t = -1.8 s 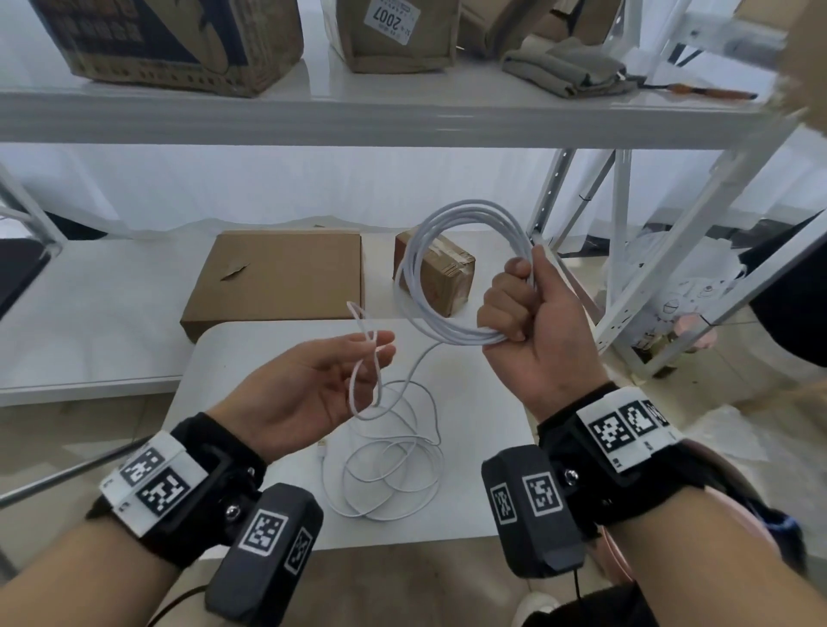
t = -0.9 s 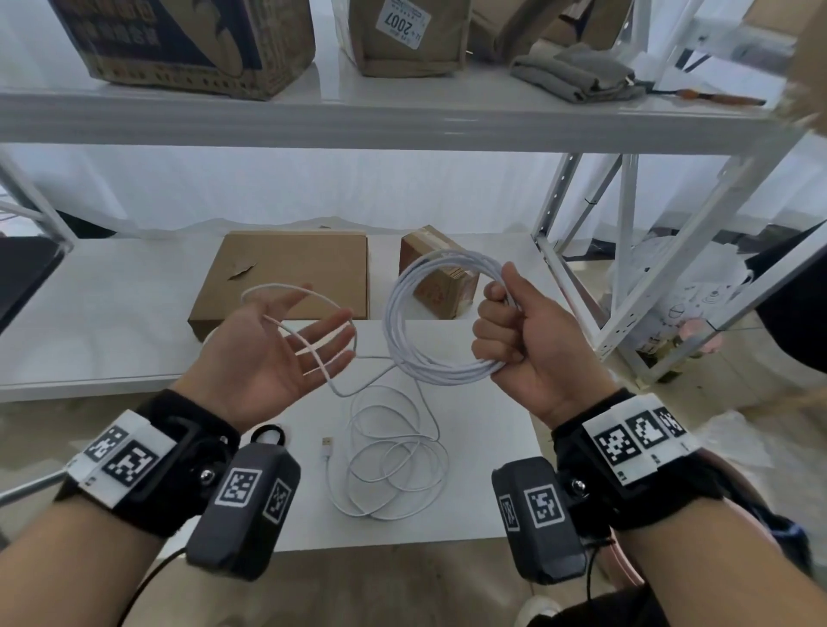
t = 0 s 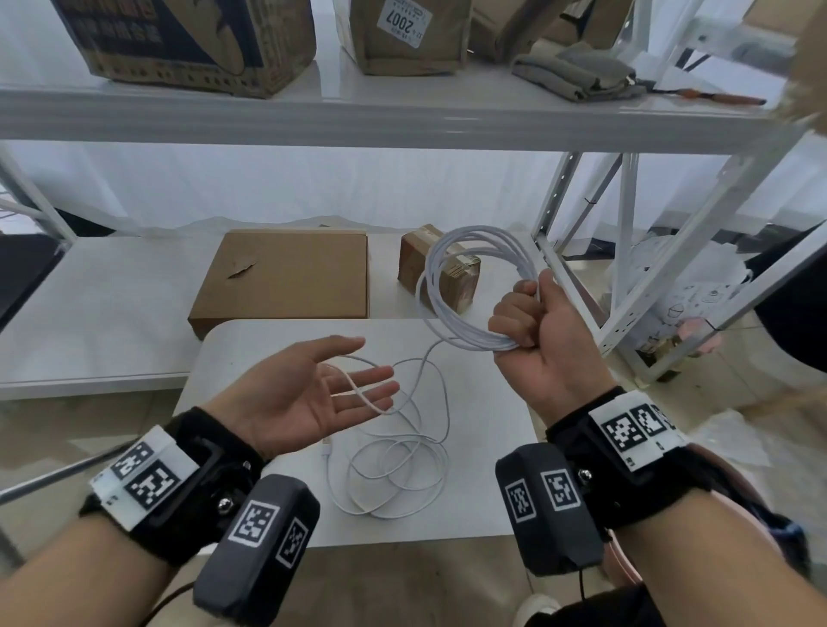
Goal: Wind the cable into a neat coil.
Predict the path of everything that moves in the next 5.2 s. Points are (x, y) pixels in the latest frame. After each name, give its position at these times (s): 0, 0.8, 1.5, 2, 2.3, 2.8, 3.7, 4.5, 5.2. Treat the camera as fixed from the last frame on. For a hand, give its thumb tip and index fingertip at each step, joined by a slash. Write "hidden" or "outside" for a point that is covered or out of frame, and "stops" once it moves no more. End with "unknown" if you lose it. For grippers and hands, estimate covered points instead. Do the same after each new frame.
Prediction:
white USB cable: (446, 323) (455, 313) (420, 360) (366, 437) (366, 427) (385, 441) (410, 347) (375, 362) (371, 394)
left hand: (366, 348)/(369, 359) (391, 424)/(397, 409) (306, 332)/(328, 305) (286, 264)/(304, 251) (369, 313)/(393, 314) (407, 329)/(415, 351) (394, 339)/(408, 317) (293, 253)/(356, 295) (341, 267)/(360, 321)
right hand: (542, 271)/(533, 291) (559, 257)/(553, 280) (506, 264)/(506, 304) (389, 407)/(418, 428) (379, 434)/(408, 429) (374, 389)/(396, 339) (477, 287)/(478, 315) (416, 306)/(424, 360) (456, 294)/(423, 322)

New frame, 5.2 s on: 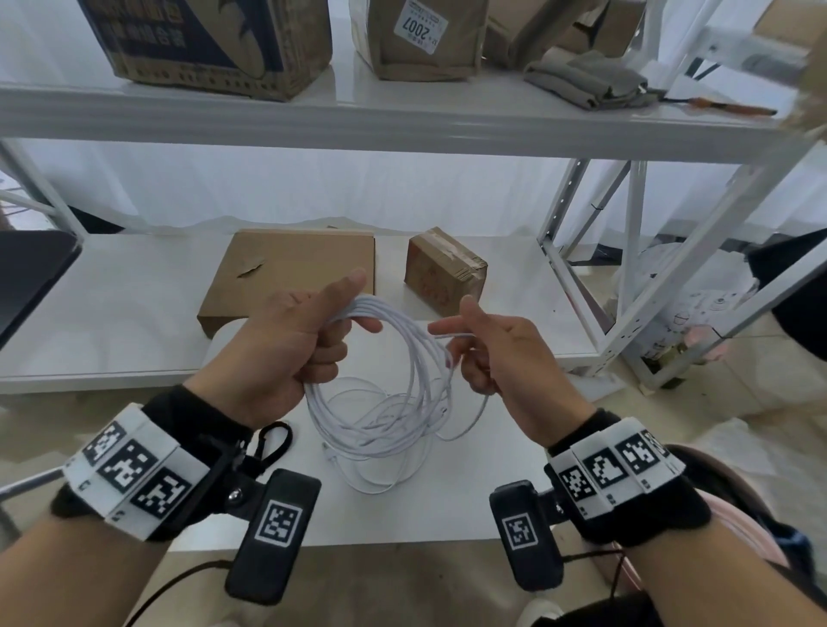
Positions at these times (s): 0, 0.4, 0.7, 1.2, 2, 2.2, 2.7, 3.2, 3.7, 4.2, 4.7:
white USB cable: (385, 394) (388, 374) (388, 359) (403, 364) (398, 422) (393, 415) (400, 377) (401, 345) (394, 356) (416, 349) (405, 349)
left hand: (359, 269)/(377, 322) (324, 254)/(354, 301) (303, 254)/(346, 287) (345, 286)/(380, 305) (407, 334)/(420, 334) (403, 325)/(409, 316) (345, 275)/(355, 300) (338, 289)/(363, 313) (324, 283)/(345, 296) (363, 305)/(392, 325) (408, 336)/(415, 350)
right hand: (469, 297)/(436, 324) (456, 300)/(409, 354) (446, 306)/(400, 313) (459, 304)/(447, 299) (430, 341)/(403, 360) (432, 310)/(421, 361) (445, 305)/(434, 331) (469, 287)/(423, 321) (440, 304)/(415, 343) (482, 289)/(480, 331) (481, 286)/(486, 338)

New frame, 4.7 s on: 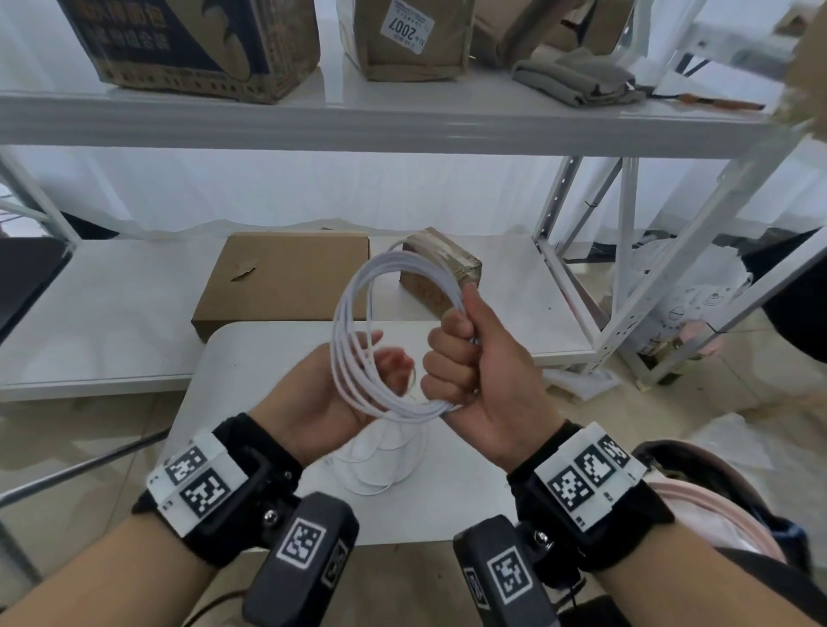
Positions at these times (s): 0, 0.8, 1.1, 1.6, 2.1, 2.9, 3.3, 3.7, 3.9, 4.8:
white USB cable: (394, 349) (397, 355) (392, 363) (384, 379) (382, 381) (395, 373) (418, 343) (396, 346) (390, 339) (406, 343)
left hand: (395, 336)/(404, 350) (340, 286)/(380, 280) (347, 280)/(386, 299) (356, 278)/(373, 332) (349, 291)/(339, 325) (330, 279)/(354, 288) (351, 292)/(402, 311) (355, 322)/(355, 326) (350, 328)/(323, 349) (368, 314)/(361, 339)
right hand: (470, 285)/(474, 337) (467, 280)/(473, 339) (431, 306)/(417, 319) (391, 358)/(392, 356) (419, 308)/(409, 359) (434, 297)/(402, 314) (485, 282)/(443, 301) (497, 286)/(408, 296) (506, 278)/(398, 286) (480, 290)/(442, 323)

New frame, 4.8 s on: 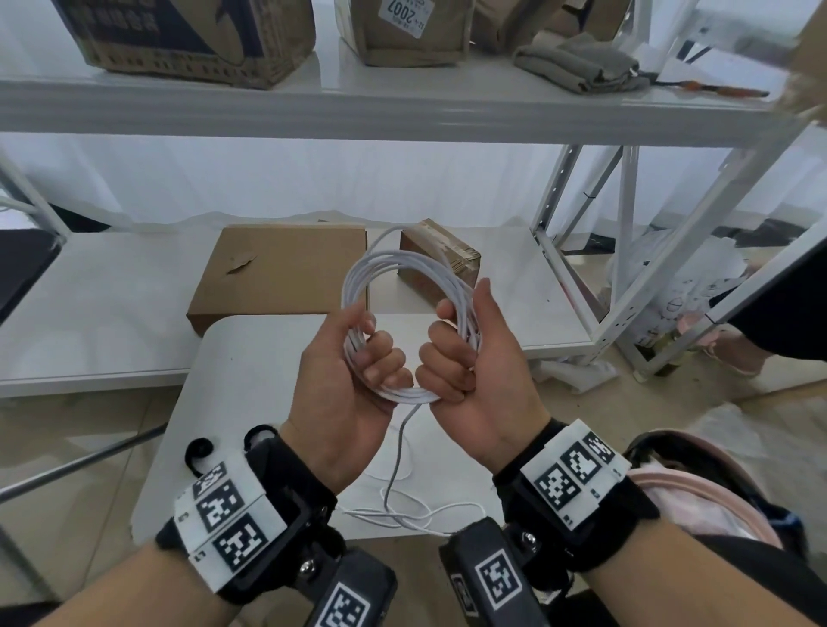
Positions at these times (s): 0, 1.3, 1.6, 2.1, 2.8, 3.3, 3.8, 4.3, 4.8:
white USB cable: (408, 336) (464, 288) (466, 294) (476, 285) (457, 295) (424, 321) (402, 363) (402, 381) (401, 378)
left hand: (370, 306)/(363, 332) (399, 364)/(385, 387) (355, 313)/(371, 350) (322, 273)/(362, 320) (337, 298)/(355, 342) (306, 271)/(325, 261) (348, 296)/(378, 296) (371, 279)/(389, 343) (370, 282)/(378, 332)
right hand: (484, 281)/(445, 315) (553, 249)/(548, 279) (568, 249)/(556, 279) (572, 242)/(567, 274) (556, 248)/(549, 283) (533, 247)/(516, 295) (420, 336)/(414, 327) (399, 357)/(402, 321) (430, 309)/(411, 340)

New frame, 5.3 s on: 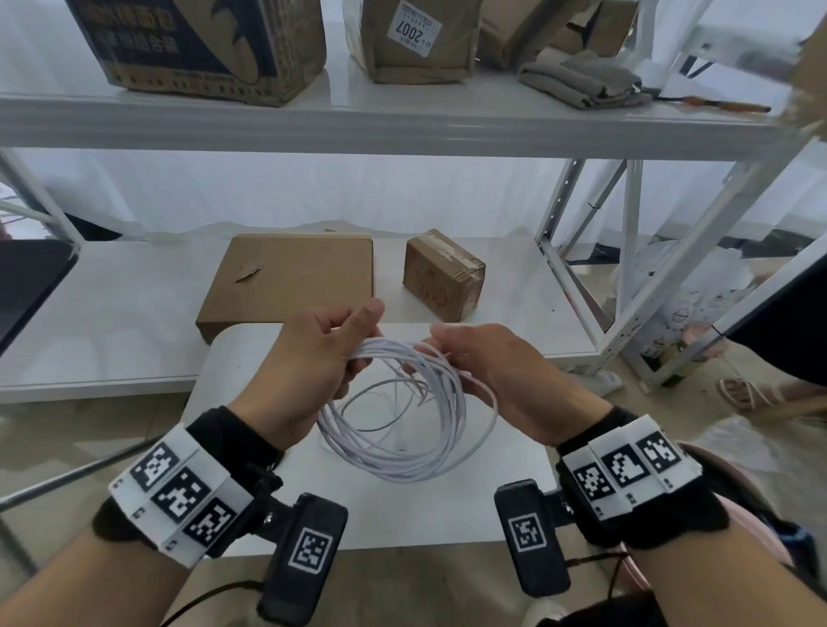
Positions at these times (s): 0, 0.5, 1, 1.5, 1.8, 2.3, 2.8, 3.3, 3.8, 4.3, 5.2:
white USB cable: (398, 411) (416, 372) (459, 318) (486, 299) (463, 312) (417, 347) (425, 350) (419, 365) (437, 334) (441, 336) (408, 400)
left hand: (379, 299)/(380, 347) (387, 301)/(408, 319) (401, 325)/(437, 362) (415, 426)/(405, 371) (433, 375)/(450, 362) (366, 308)/(377, 313) (378, 306)/(404, 301) (391, 316)/(417, 334) (325, 305)/(330, 315) (287, 300)/(293, 320) (375, 287)/(406, 350)
right hand: (433, 328)/(409, 365) (437, 318)/(430, 330) (540, 267)/(529, 311) (565, 269)/(554, 308) (540, 273)/(530, 315) (509, 262)/(492, 320) (433, 333)/(472, 332) (422, 336)/(437, 336) (469, 303)/(462, 303) (484, 303)/(465, 310) (402, 346)/(427, 305)

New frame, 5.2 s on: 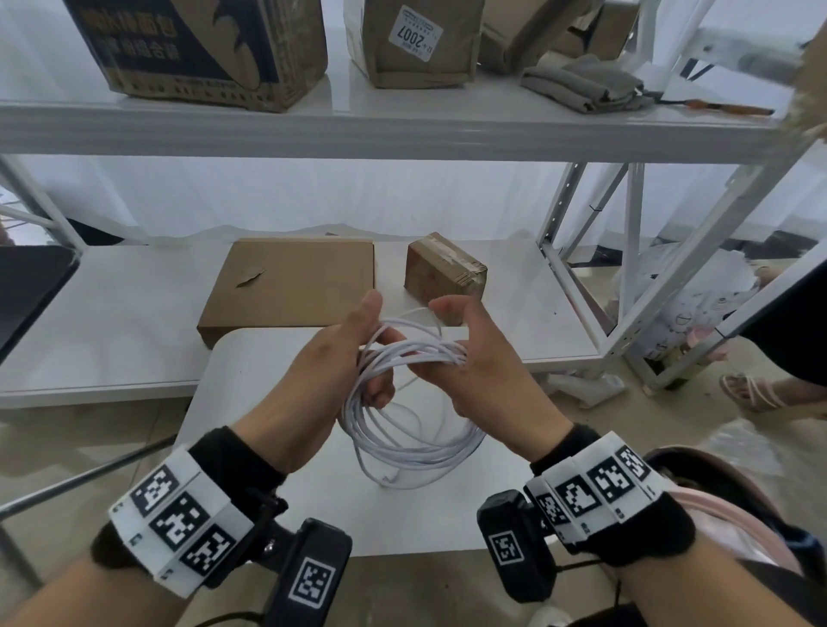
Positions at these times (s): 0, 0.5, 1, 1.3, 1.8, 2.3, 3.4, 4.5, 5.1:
white USB cable: (411, 407) (409, 412) (398, 384) (426, 331) (400, 351) (403, 360) (405, 371) (392, 342) (411, 341)
left hand: (377, 294)/(409, 356) (392, 322)/(396, 342) (382, 314)/(393, 299) (363, 298)/(404, 316) (382, 307)/(390, 294) (338, 282)/(359, 307) (355, 283)/(391, 278) (318, 305)/(342, 335) (329, 310)/(353, 357)
right hand: (405, 352)/(429, 311) (404, 364)/(437, 288) (427, 314)/(418, 352) (493, 275)/(485, 317) (452, 301)/(427, 331) (455, 292)/(400, 315) (461, 284)/(455, 329) (465, 296)/(430, 329) (490, 285)/(475, 341)

